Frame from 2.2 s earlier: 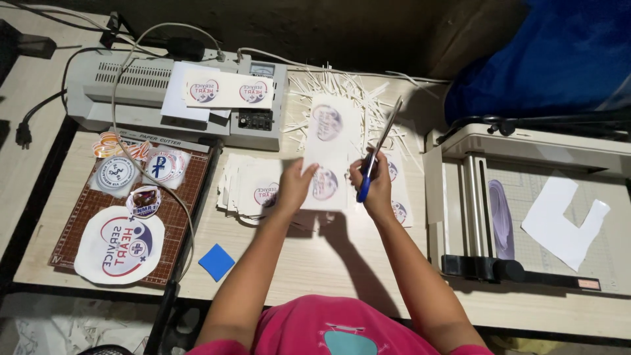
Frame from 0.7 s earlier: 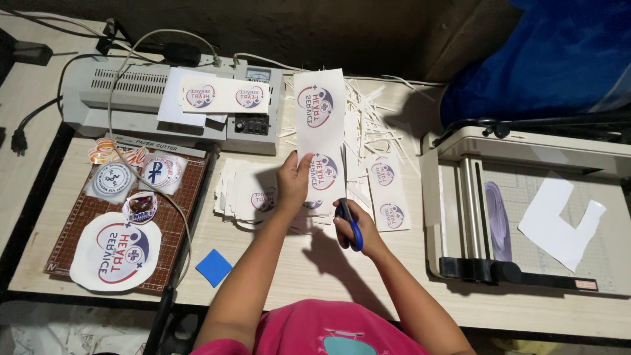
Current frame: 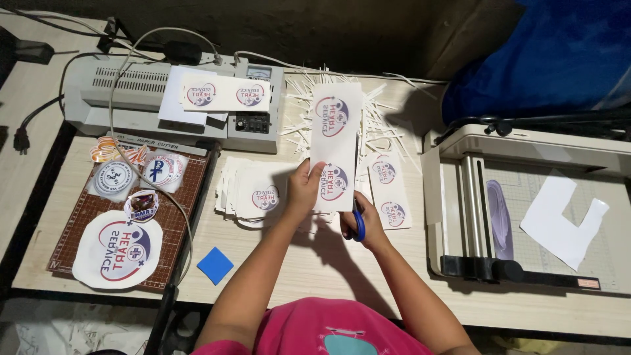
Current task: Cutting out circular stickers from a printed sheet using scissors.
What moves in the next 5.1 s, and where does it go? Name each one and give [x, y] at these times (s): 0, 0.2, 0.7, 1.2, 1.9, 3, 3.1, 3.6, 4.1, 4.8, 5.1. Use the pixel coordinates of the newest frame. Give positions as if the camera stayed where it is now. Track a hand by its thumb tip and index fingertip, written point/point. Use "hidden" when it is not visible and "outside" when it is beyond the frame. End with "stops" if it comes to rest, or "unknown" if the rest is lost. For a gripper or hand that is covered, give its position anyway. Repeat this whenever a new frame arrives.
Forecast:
blue-handled scissors: [356, 197] [356, 198] [360, 184] [361, 180] [346, 185] [379, 193] [378, 194] [331, 187] [297, 183] stops
white sheet with two heart logos: [334, 148] [333, 149] [337, 157] [338, 171] [316, 181] [379, 189] stops
left hand: [323, 164]/[327, 166] [326, 168]/[328, 171] [325, 174]/[328, 170] [326, 186]/[330, 181] [309, 195]/[312, 194] [374, 202]/[369, 196] [371, 200]/[362, 189] [262, 200]/[236, 185] [258, 206]/[232, 192] [239, 194]/[247, 193] [243, 195]/[243, 194]
right hand: [341, 210]/[340, 194] [339, 211]/[338, 192] [343, 196]/[346, 178] [346, 192]/[348, 177] [336, 195]/[340, 188] [386, 213]/[389, 191] [382, 208]/[388, 191] [323, 200]/[334, 180] [300, 202]/[300, 177] [290, 214]/[302, 182] [293, 215]/[302, 182]

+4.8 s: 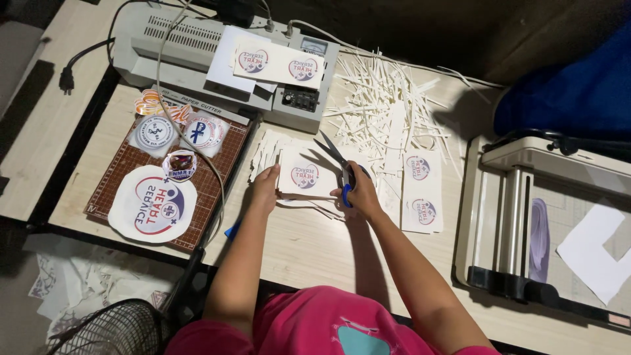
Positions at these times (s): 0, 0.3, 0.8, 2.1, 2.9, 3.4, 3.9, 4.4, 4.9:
blue-handled scissors: [345, 168] [343, 168] [345, 169] [350, 167] [431, 139] [405, 192] [399, 187] [408, 182] [396, 184]
white sheet with two heart logos: [321, 176] [322, 176] [322, 176] [330, 174] [356, 141] [349, 126] [351, 126] [361, 136] [354, 138]
left hand: [277, 165]/[283, 165] [280, 167]/[279, 166] [278, 166]/[284, 166] [299, 179]/[293, 176] [340, 158]/[342, 163] [349, 137]/[356, 141] [353, 136]/[360, 141] [360, 146]/[365, 151] [351, 152]/[350, 171]
right hand: [329, 194]/[346, 164] [332, 195]/[346, 164] [346, 191]/[346, 165] [338, 196]/[355, 160] [408, 153]/[420, 136] [392, 224]/[393, 188] [387, 203]/[387, 185] [394, 192]/[395, 181] [391, 190]/[386, 182]

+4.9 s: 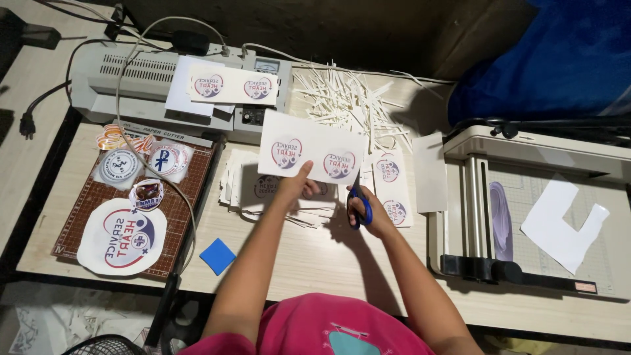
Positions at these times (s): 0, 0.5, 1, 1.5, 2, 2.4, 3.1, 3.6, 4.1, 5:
blue-handled scissors: [358, 189] [386, 141] [353, 216] [351, 203] [360, 196] [368, 188] [371, 184] [369, 184] [403, 158] [364, 213]
white sheet with two heart logos: [314, 151] [342, 148] [319, 105] [334, 110] [352, 125] [358, 134] [355, 150] [350, 164] [332, 198] [297, 154]
left hand: [311, 164]/[313, 183] [325, 163]/[325, 160] [300, 138]/[300, 143] [315, 144]/[310, 154] [327, 155]/[329, 160] [336, 164]/[337, 169] [336, 175]/[340, 171] [333, 186]/[335, 184] [310, 202]/[312, 198] [314, 162]/[320, 168]
right hand: [352, 196]/[349, 189] [360, 158]/[374, 138] [345, 244]/[343, 208] [339, 219]/[340, 205] [348, 209]/[346, 196] [356, 196]/[354, 181] [365, 187]/[358, 174] [358, 180]/[356, 176] [384, 176]/[391, 156] [360, 239]/[352, 203]

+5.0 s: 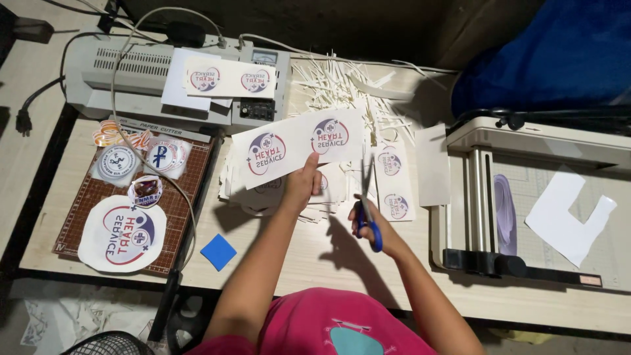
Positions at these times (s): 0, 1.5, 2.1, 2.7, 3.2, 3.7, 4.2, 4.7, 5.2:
blue-handled scissors: [366, 205] [359, 191] [399, 172] [450, 174] [397, 188] [390, 193] [309, 169] [298, 163] [303, 165]
white sheet with two heart logos: [433, 166] [433, 166] [433, 166] [434, 155] [397, 178] [404, 185] stops
white sheet with two heart logos: [298, 146] [304, 153] [364, 158] [391, 188] hidden hidden hidden hidden hidden
left hand: [315, 154]/[321, 159] [318, 169]/[320, 183] [352, 173]/[349, 175] [384, 198]/[376, 200] [384, 200]/[380, 191] [362, 199]/[361, 190] [260, 188]/[238, 176] [261, 187]/[247, 177] [259, 179]/[242, 168]
right hand: [362, 232]/[354, 195] [361, 199]/[349, 193] [382, 184]/[399, 165] [445, 190]/[455, 176] [405, 205]/[407, 190] [385, 205]/[395, 193] [312, 184]/[310, 156] [295, 185]/[302, 153] [308, 185]/[307, 157]

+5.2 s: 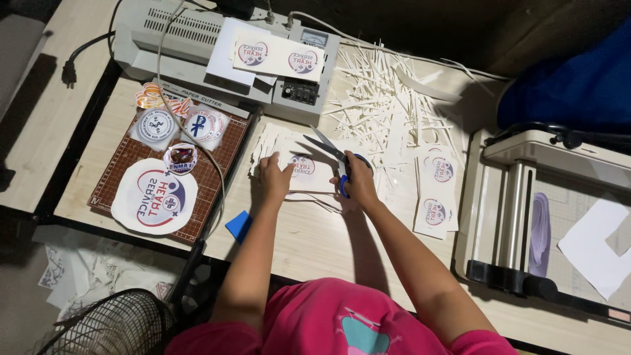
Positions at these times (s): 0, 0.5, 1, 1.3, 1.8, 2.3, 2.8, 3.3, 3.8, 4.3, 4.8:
blue-handled scissors: [341, 159] [344, 160] [398, 156] [426, 151] [410, 184] [404, 184] [409, 180] [396, 184] [427, 142] [410, 187] [403, 195]
white sheet with two heart logos: [319, 169] [320, 169] [335, 161] [351, 147] [342, 123] [349, 122] [359, 137] [352, 144] [375, 148] [375, 89] [388, 90]
left hand: [294, 166]/[277, 152] [291, 163]/[282, 156] [293, 155]/[294, 151] [332, 168]/[340, 164] [347, 135]/[353, 140] [354, 137]/[364, 157] [362, 146]/[369, 157] [353, 157]/[359, 165] [368, 159]/[363, 161] [358, 103]/[352, 114] [373, 104]/[365, 116]
right hand: [343, 179]/[347, 151] [347, 180]/[348, 153] [379, 165]/[392, 150] [401, 163]/[414, 146] [399, 205]/[400, 175] [394, 200]/[391, 180] [397, 193]/[396, 177] [385, 194]/[384, 184] [405, 162]/[412, 139] [397, 216]/[399, 178] [399, 222]/[389, 188]

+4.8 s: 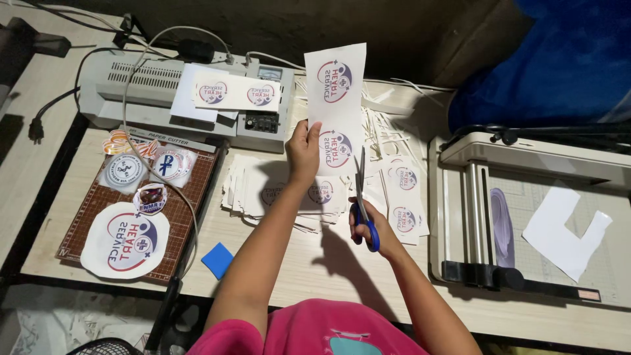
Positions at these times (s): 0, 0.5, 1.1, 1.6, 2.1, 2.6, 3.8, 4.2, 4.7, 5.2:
blue-handled scissors: [360, 203] [362, 199] [367, 194] [374, 197] [377, 192] [373, 182] [403, 140] [369, 195] [364, 189] [368, 185]
white sheet with two heart logos: [334, 110] [339, 117] [348, 127] [355, 144] [357, 157] [351, 172] [329, 141] [311, 130] [313, 137] [321, 149]
left hand: [319, 124]/[314, 136] [323, 131]/[323, 135] [329, 139]/[331, 144] [337, 153]/[340, 151] [340, 164]/[344, 165] [336, 178]/[338, 176] [342, 158]/[343, 158] [326, 140]/[329, 146] [329, 146]/[331, 155] [332, 156]/[327, 181]
right hand: [357, 228]/[349, 199] [361, 223]/[350, 196] [355, 209]/[355, 197] [359, 204]/[359, 189] [359, 193]/[361, 177] [358, 187]/[358, 172] [373, 152]/[389, 134] [357, 216]/[357, 187] [353, 205]/[353, 188] [357, 199]/[358, 183]

